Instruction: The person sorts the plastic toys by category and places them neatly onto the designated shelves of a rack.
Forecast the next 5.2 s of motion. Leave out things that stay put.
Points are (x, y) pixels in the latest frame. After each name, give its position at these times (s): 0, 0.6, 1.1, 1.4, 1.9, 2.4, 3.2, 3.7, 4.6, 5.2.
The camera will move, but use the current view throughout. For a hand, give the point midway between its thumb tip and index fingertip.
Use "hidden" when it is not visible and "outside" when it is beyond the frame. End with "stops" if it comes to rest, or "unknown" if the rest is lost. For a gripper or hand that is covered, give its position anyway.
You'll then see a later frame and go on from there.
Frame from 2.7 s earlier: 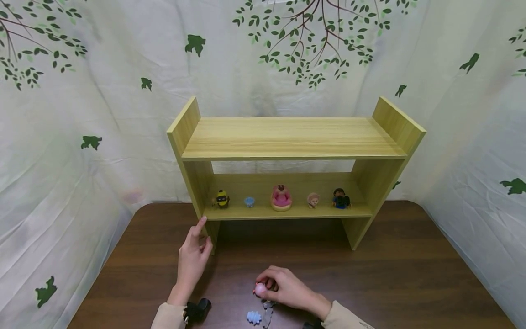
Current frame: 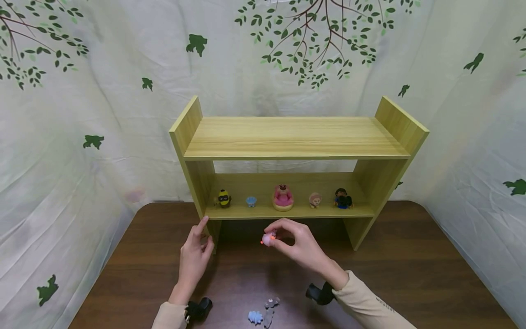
pink duck toy: (268, 239) (268, 226) (267, 217) (267, 212) (262, 201) (255, 189) (242, 164) (231, 146) (213, 139) (212, 141)
right hand: (259, 237) (260, 225) (259, 215) (259, 209) (253, 199) (245, 188) (233, 160) (219, 143) (200, 133) (200, 133)

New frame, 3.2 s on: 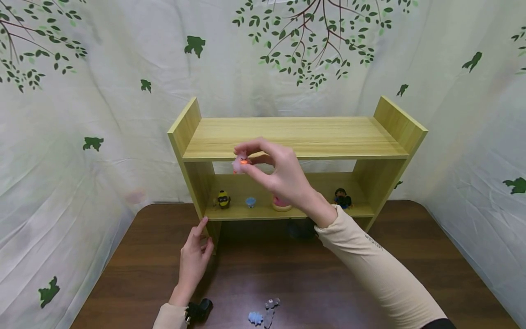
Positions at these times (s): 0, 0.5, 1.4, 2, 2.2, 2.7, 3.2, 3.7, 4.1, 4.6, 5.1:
pink duck toy: (240, 164) (229, 146) (211, 140) stops
right hand: (231, 160) (217, 144) (199, 134) (198, 134) (202, 133) (216, 134) (236, 143) (249, 155) (256, 168) (259, 191) (260, 207)

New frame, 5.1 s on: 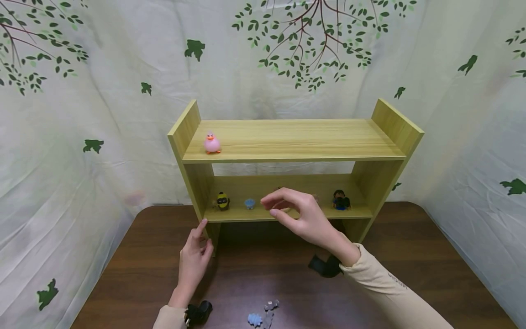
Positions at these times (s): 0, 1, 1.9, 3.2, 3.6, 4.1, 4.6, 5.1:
gray donkey figurine: (271, 305) (271, 305) (271, 305) (271, 305) (269, 305) (270, 305) (270, 303) (270, 284)
right hand: (259, 208) (259, 238) (259, 264) (261, 293) (260, 299) (260, 305) (260, 301) (262, 282)

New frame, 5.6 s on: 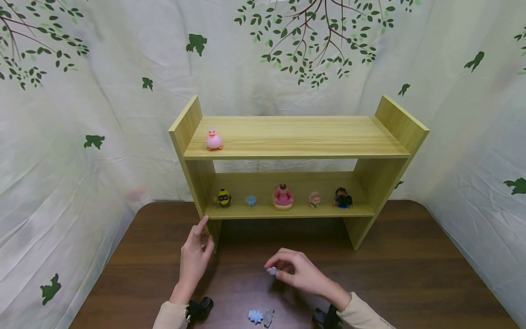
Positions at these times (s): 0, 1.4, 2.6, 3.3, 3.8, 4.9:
gray donkey figurine: (272, 271) (276, 242) (277, 215) (277, 199) (277, 189) (267, 162)
right hand: (262, 270) (261, 243) (267, 216) (266, 200) (266, 190) (256, 164)

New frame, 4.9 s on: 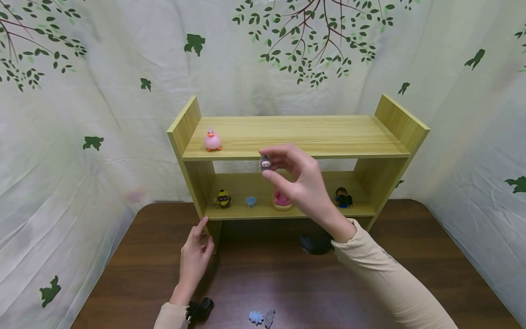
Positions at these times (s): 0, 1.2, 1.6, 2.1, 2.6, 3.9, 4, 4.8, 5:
gray donkey figurine: (265, 163) (250, 139) (249, 135) (250, 132) (252, 134) (250, 138) stops
right hand: (255, 165) (239, 139) (238, 136) (238, 133) (240, 135) (241, 137) (242, 136) (259, 145) (263, 149)

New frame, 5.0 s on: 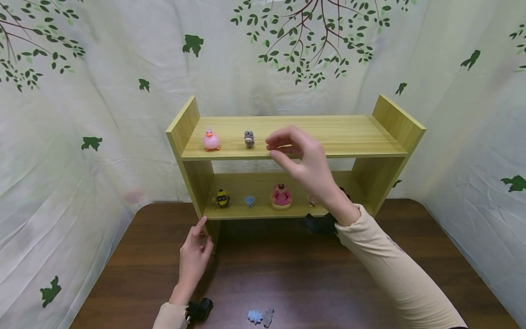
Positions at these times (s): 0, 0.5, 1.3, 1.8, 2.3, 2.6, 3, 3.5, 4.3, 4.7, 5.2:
right hand: (261, 149) (265, 164) (262, 193) (260, 209) (262, 225) (262, 233) (261, 250) (258, 265) (257, 287) (258, 298) (257, 309)

